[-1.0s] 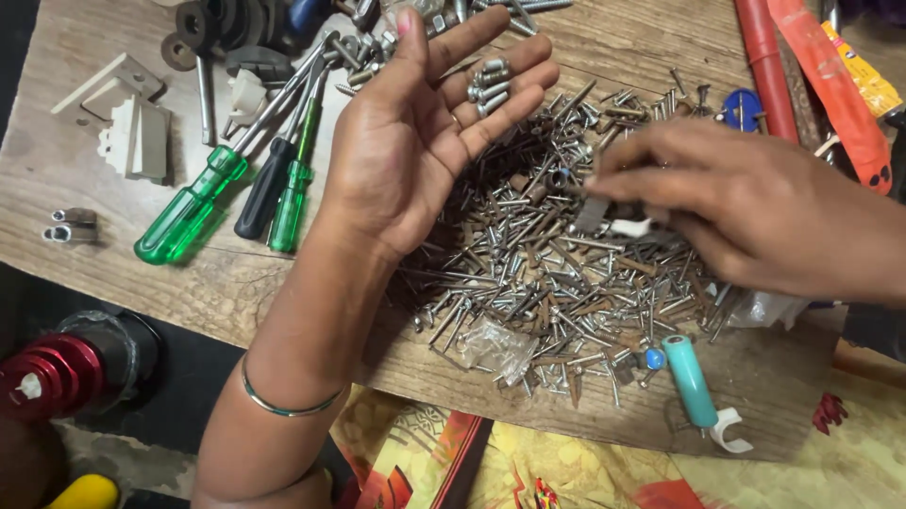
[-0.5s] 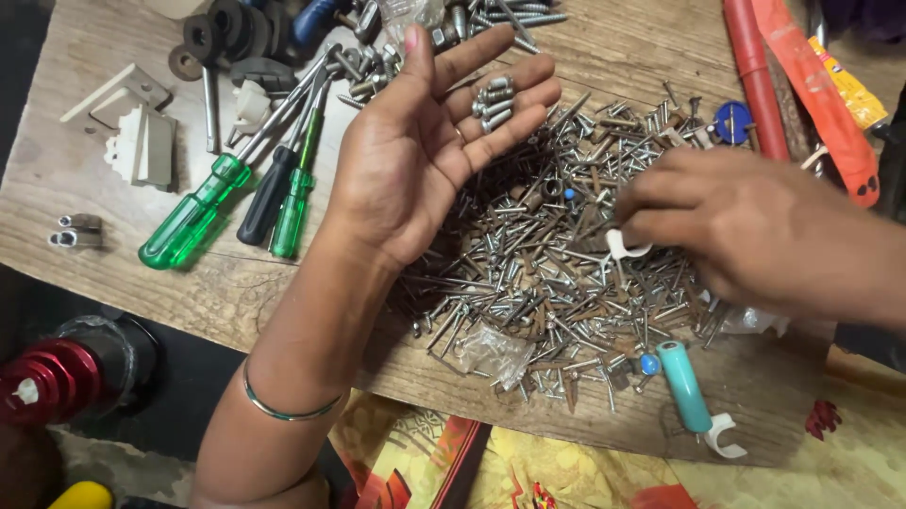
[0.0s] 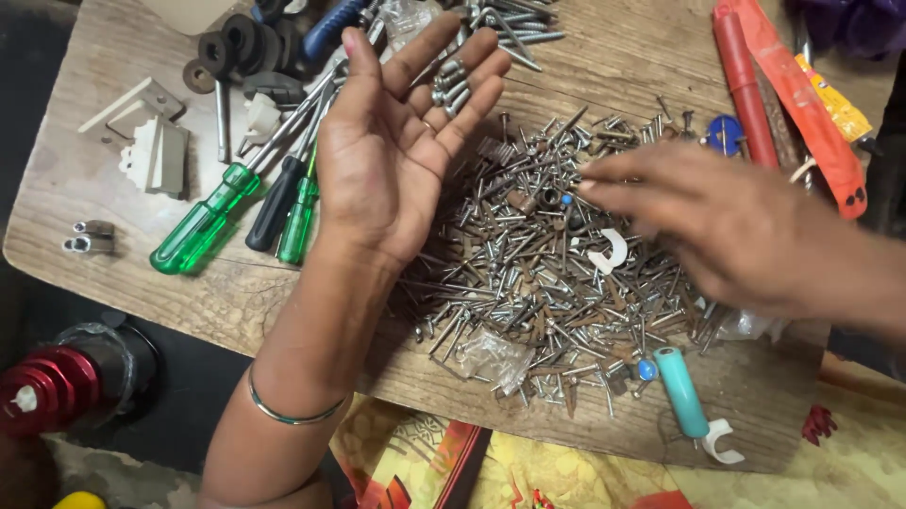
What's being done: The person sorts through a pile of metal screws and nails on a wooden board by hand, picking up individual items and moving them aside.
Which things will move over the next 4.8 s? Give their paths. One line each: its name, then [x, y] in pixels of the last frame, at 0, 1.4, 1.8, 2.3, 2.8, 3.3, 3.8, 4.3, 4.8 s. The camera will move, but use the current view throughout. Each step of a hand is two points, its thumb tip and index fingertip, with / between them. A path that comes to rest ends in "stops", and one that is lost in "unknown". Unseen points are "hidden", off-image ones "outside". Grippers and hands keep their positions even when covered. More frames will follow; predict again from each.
bunch of short silver screws: [452, 85] [476, 91] [480, 96] [478, 93] [474, 96] [475, 96] hidden hidden hidden
left hand: [333, 22]/[456, 19] [378, 14]/[484, 27] [385, 17]/[488, 31] [381, 16]/[486, 28] [379, 31]/[487, 36] [326, 13]/[472, 18] [194, 20]/outside [152, 49]/outside [181, 18]/outside
right hand: [663, 214]/[588, 182] [810, 130]/[715, 127] [790, 143]/[707, 124] [747, 214]/[655, 190] [648, 202]/[552, 191] [607, 215]/[545, 141] [455, 78]/[387, 76] [415, 21]/[397, 7] [465, 5]/outside

